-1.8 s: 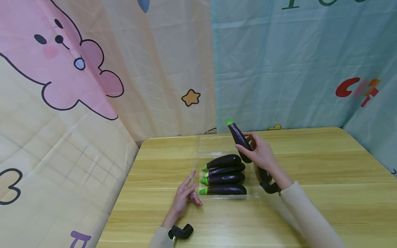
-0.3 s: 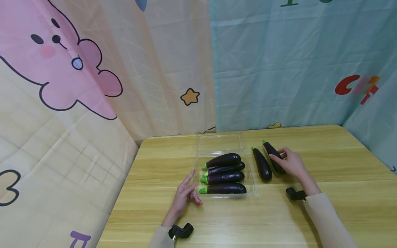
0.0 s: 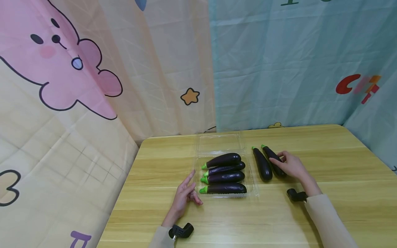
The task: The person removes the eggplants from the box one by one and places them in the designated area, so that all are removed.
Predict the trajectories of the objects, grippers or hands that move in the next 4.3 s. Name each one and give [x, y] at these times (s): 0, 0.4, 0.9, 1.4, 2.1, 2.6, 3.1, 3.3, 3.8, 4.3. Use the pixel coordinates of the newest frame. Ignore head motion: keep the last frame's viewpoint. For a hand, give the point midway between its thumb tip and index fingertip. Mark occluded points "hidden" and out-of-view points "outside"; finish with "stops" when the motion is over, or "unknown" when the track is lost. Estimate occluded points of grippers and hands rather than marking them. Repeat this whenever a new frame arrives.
purple eggplant with green stem: [223, 161] [223, 161] [223, 161] [223, 161] [223, 161] [223, 161] [221, 161] [221, 161] [221, 160] [220, 153]
right hand: [273, 158] [273, 160] [273, 161] [274, 159] [254, 150] [229, 154] [221, 160] [221, 161] [221, 162] [224, 156]

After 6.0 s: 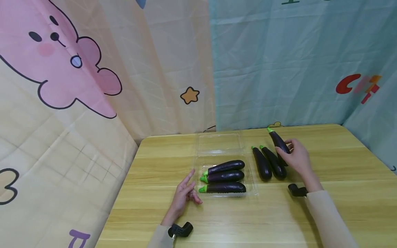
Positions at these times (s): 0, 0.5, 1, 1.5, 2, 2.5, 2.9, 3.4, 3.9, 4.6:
purple eggplant with green stem: [280, 145] [284, 154] [284, 157] [285, 160] stops
right hand: [281, 146] [287, 154] [286, 159] [287, 160] [288, 153] [268, 148] [246, 153] [227, 163] [221, 166] [222, 168]

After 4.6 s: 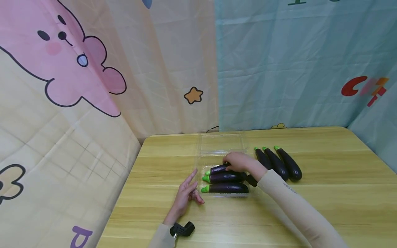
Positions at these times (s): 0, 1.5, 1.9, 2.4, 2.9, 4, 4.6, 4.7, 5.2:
purple eggplant with green stem: [223, 168] [223, 158] [229, 153] [251, 143] [279, 139] [299, 153] [297, 157] stops
right hand: [224, 169] [224, 160] [230, 157] [252, 147] [280, 142] [300, 152] [299, 156] stops

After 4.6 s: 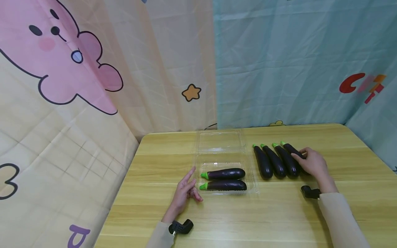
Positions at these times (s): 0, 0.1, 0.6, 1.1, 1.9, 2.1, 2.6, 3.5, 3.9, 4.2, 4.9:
right hand: [297, 154] [297, 154] [297, 153] [298, 151] [290, 139] [278, 139] [252, 149] [223, 169] [221, 175] stops

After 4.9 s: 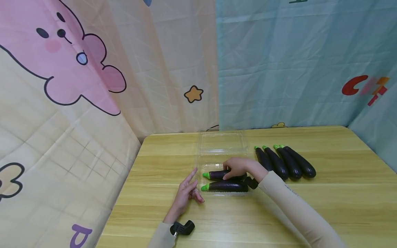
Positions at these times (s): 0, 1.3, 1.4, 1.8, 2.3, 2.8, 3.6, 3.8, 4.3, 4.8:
purple eggplant with green stem: [224, 175] [227, 158] [228, 157] [234, 151] [248, 143] [269, 137] [296, 138] [302, 140] [308, 145] [306, 151]
right hand: [223, 177] [224, 159] [225, 158] [231, 152] [246, 144] [267, 138] [297, 140] [304, 141] [310, 145] [310, 151]

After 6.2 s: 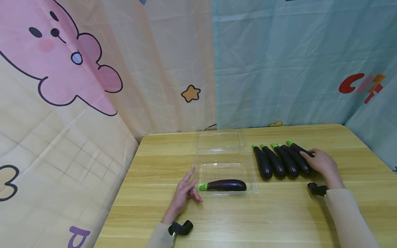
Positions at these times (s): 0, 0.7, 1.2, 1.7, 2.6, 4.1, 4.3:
right hand: [307, 153] [308, 153] [308, 149] [301, 138] [258, 143] [220, 175] [219, 177]

